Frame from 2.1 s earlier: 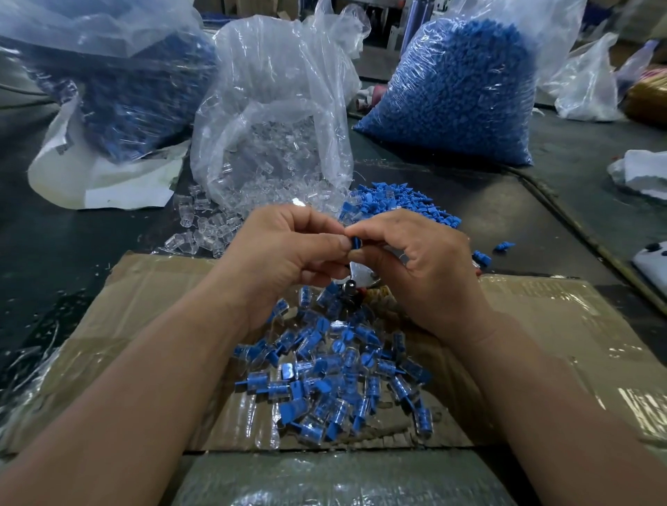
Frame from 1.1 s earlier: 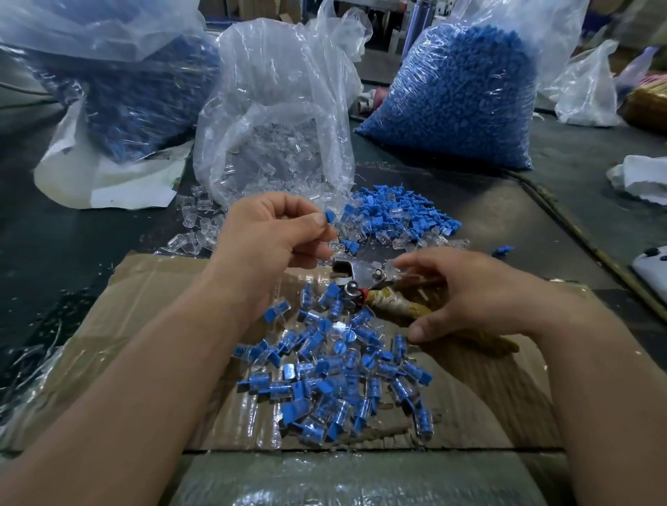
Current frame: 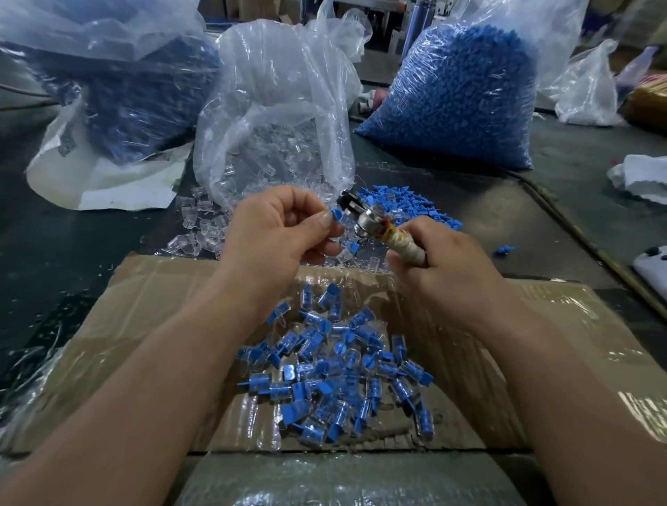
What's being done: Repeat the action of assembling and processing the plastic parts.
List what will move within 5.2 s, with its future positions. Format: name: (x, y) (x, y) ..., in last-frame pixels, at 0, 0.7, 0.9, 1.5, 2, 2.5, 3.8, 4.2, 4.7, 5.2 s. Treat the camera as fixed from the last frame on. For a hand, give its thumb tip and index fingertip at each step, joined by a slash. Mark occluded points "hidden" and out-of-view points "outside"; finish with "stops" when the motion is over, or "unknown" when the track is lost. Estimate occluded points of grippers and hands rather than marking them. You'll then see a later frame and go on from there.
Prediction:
pliers with taped yellow handle: (404, 243) (392, 250) (393, 251) (388, 250) (399, 274) (390, 293) (376, 292) stops
blue and clear plastic assembly: (337, 215) (332, 216) (333, 220) (328, 218) (307, 201) hidden hidden hidden hidden hidden
small blue plastic plug: hidden hidden hidden hidden hidden hidden hidden hidden (370, 226) (356, 240)
small clear plastic housing: hidden hidden hidden hidden hidden hidden hidden (307, 230) (331, 239) (343, 240)
left hand: (328, 219)/(331, 217) (324, 220)/(330, 219) (327, 226)/(331, 225) (323, 222)/(327, 221) (299, 199)/(302, 198) (350, 231)/(337, 257) (301, 226)/(306, 193) (300, 234)/(309, 191) (325, 239)/(321, 240) (346, 250)/(349, 238)
right hand: (383, 251)/(392, 250) (375, 257)/(380, 255) (381, 262)/(380, 258) (379, 257)/(390, 262) (385, 279)/(379, 269) (370, 314)/(367, 267) (355, 245)/(337, 249) (353, 236)/(359, 262) (363, 235)/(367, 221) (345, 244)/(350, 225)

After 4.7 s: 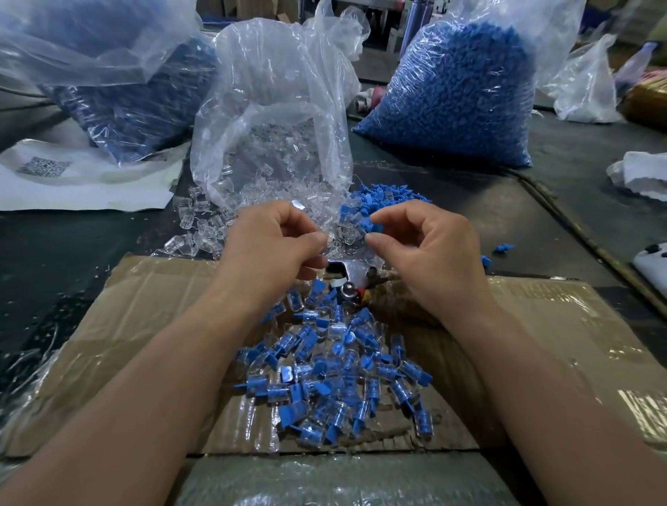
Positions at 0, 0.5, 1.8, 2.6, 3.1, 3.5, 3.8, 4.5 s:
pliers with taped yellow handle: (375, 290) (375, 290) (375, 290) (375, 290) (375, 290) (375, 290) (399, 297) (408, 243)
small blue plastic plug: (368, 225) (354, 239) (353, 243) (356, 245) (356, 249) (338, 226) (337, 225) (323, 211)
small clear plastic housing: (328, 239) (340, 240) (347, 241) (348, 244) (348, 247) (333, 228) (332, 227) (319, 215)
left hand: (323, 238)/(319, 240) (343, 249)/(347, 237) (350, 245)/(349, 244) (343, 249)/(353, 247) (353, 261)/(350, 250) (334, 232)/(332, 226) (335, 229)/(331, 223) (320, 213)/(319, 207)
right hand: (361, 234)/(364, 220) (343, 243)/(348, 224) (343, 259)/(345, 222) (349, 251)/(347, 219) (348, 255)/(343, 228) (414, 214)/(406, 209) (400, 335)/(383, 257) (410, 249)/(402, 238)

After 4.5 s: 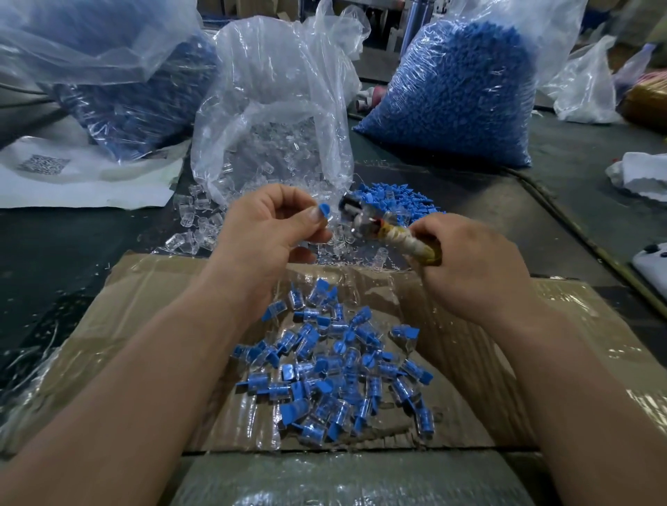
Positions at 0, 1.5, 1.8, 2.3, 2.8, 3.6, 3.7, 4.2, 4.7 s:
pliers with taped yellow handle: (409, 242) (388, 247) (382, 247) (390, 264) (395, 282) (400, 290) stops
left hand: (321, 212)/(319, 206) (320, 218)/(325, 216) (317, 215)/(325, 214) (308, 205)/(312, 200) (317, 225)/(322, 227) (313, 236)/(323, 231) (308, 231)/(320, 218) (320, 233)/(326, 214) (325, 236)/(326, 224)
right hand: (411, 248)/(403, 238) (372, 258)/(390, 258) (368, 257)/(378, 251) (382, 273)/(380, 258) (373, 317)/(384, 261) (436, 220)/(430, 221) (442, 217)/(438, 210) (457, 212)/(438, 204) (423, 249)/(435, 260)

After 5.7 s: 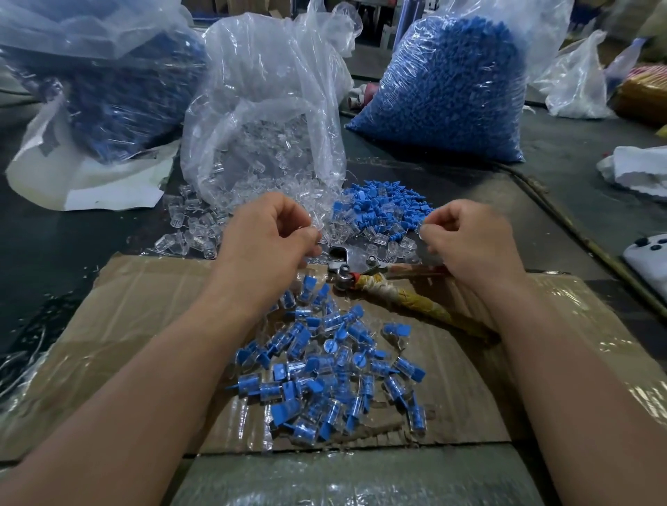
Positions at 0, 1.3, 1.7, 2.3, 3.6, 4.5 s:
pliers with taped yellow handle: (392, 288) (392, 288) (392, 288) (392, 288) (405, 236) (383, 243)
small blue plastic plug: (421, 228) (343, 235) (347, 240) (354, 245) (322, 212) (319, 210)
small clear plastic housing: (318, 233) (337, 235) (341, 239) (348, 244) (318, 217) (324, 213)
left hand: (312, 230)/(313, 228) (353, 246)/(341, 235) (340, 249)/(338, 241) (353, 254)/(348, 242) (317, 219)/(318, 214) (314, 218)/(319, 212)
right hand: (420, 225)/(420, 227) (330, 244)/(337, 228) (332, 255)/(335, 232) (346, 250)/(342, 227) (407, 246)/(401, 237) (372, 257)/(374, 251)

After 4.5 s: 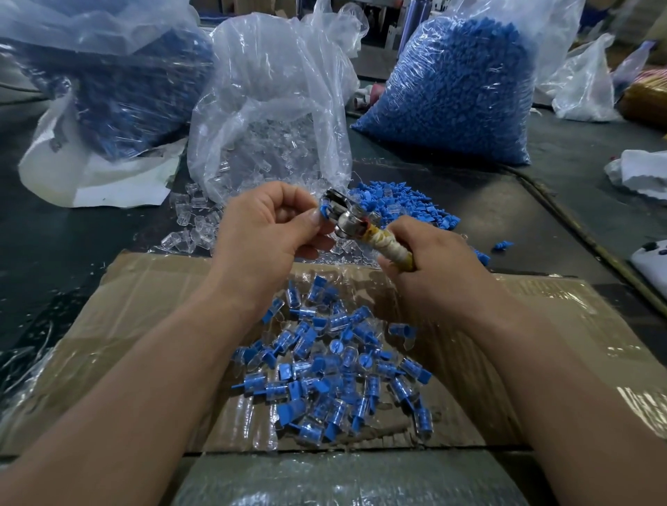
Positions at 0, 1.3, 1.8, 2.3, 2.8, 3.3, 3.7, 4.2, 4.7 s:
pliers with taped yellow handle: (388, 244) (385, 272) (382, 274) (385, 273) (389, 281) stops
small clear plastic housing: hidden hidden hidden hidden hidden (297, 210) (317, 218) stops
left hand: (319, 217)/(324, 211) (300, 209)/(302, 213) (248, 229)/(233, 187) (287, 235)/(296, 216) (276, 208)/(289, 197) (299, 213)/(294, 202) (318, 225)/(317, 215) stops
right hand: (376, 258)/(379, 251) (364, 299)/(368, 249) (358, 286)/(367, 246) (354, 284)/(367, 245) (427, 217)/(420, 213) (403, 235)/(397, 230) (406, 239)/(390, 231) (399, 232)/(400, 239) (400, 233)/(393, 235)

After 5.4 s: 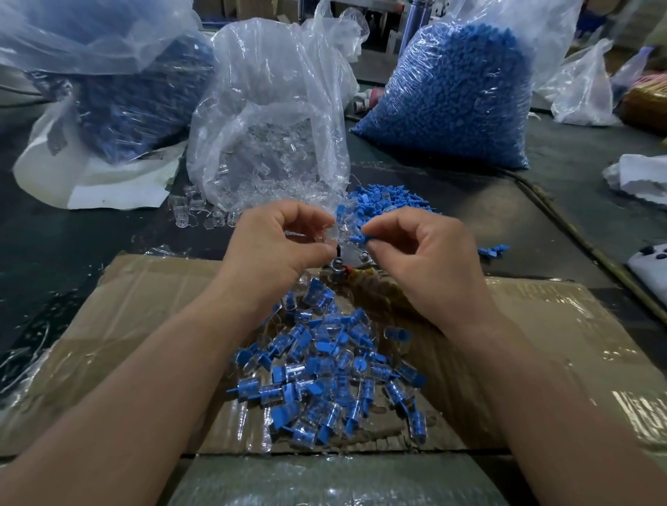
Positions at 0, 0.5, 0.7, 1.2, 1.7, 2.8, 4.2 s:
small blue plastic plug: (359, 239) (353, 241) (355, 241) (353, 241) (351, 240) (353, 241) (324, 214)
small clear plastic housing: (331, 234) (335, 231) (335, 232) (337, 235) (341, 237) (346, 240) (320, 218)
left hand: (339, 252)/(337, 223) (340, 242)/(339, 222) (337, 232)/(331, 226) (344, 247)/(343, 231) (348, 249)/(350, 233) (348, 243)/(350, 239) (319, 220)/(319, 212)
right hand: (359, 239)/(352, 227) (350, 244)/(354, 238) (351, 244)/(354, 238) (353, 243)/(355, 240) (342, 249)/(354, 245) (340, 254)/(344, 226) (383, 318)/(382, 256)

